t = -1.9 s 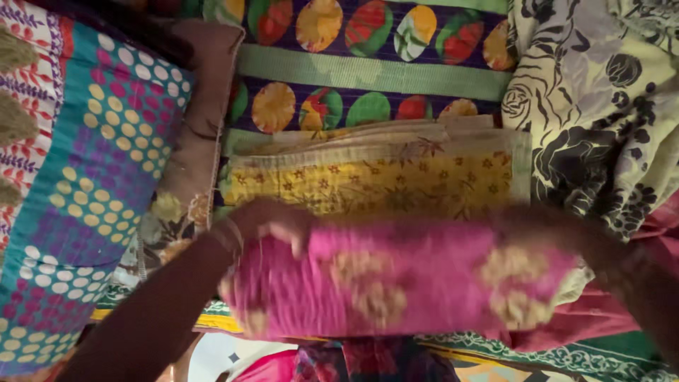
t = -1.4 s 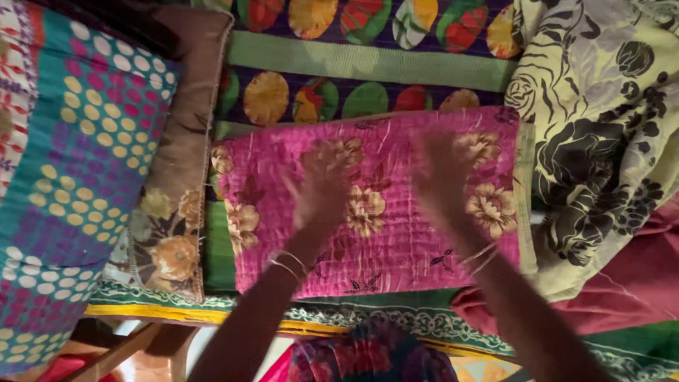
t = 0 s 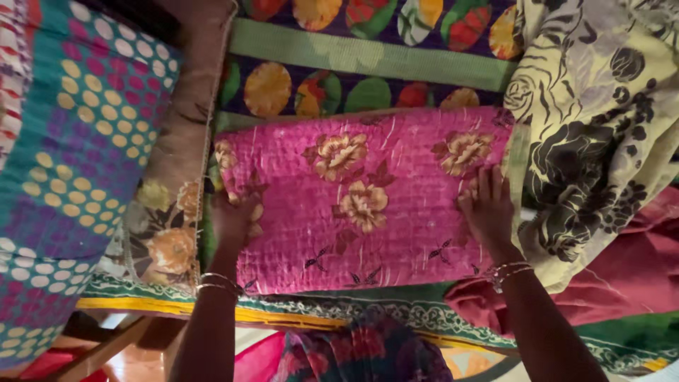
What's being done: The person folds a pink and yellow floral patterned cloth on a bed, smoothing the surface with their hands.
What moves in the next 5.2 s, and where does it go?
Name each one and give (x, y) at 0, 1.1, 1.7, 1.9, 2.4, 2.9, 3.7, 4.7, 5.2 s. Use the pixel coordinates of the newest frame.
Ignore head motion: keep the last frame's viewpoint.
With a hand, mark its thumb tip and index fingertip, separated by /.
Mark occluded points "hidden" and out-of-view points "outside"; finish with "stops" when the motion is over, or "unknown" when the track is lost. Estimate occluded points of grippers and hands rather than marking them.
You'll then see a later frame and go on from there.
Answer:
pink and yellow floral cloth: (366, 202) (366, 202) (371, 211) (370, 211) (423, 232) (433, 226) (522, 273) (398, 219) (386, 175)
left hand: (256, 198)/(243, 197) (264, 205)/(259, 205) (250, 215)/(262, 215) (267, 216)/(272, 219) (433, 294)/(403, 251) (403, 249)/(393, 218) (298, 186)/(312, 181) (239, 207)/(251, 224) (331, 167)/(301, 141)
right hand: (465, 199)/(472, 182) (395, 224)/(427, 188) (393, 226)/(425, 192) (392, 227)/(425, 192) (398, 275)/(463, 236) (418, 219)/(445, 206) (530, 293)/(542, 270) (533, 233)/(537, 221) (478, 174)/(491, 156)

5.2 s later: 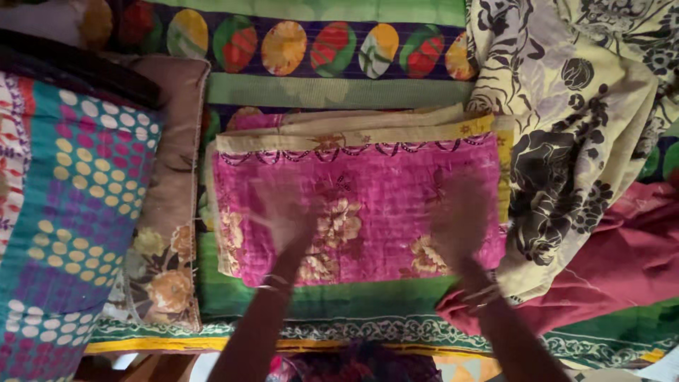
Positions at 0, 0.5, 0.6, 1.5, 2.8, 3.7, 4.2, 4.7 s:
pink and yellow floral cloth: (361, 199) (361, 199) (361, 199) (367, 198) (291, 186) (30, 187) stops
left hand: (316, 195)/(285, 173) (298, 189)/(292, 162) (301, 190)/(294, 161) (259, 218)/(234, 214) (138, 339)/(129, 334) outside outside (114, 259)/(22, 253)
right hand: (457, 188)/(467, 169) (439, 187)/(452, 156) (440, 187)/(453, 156) (486, 206)/(506, 195) (454, 204)/(458, 143) outside outside (157, 208)/(137, 157)

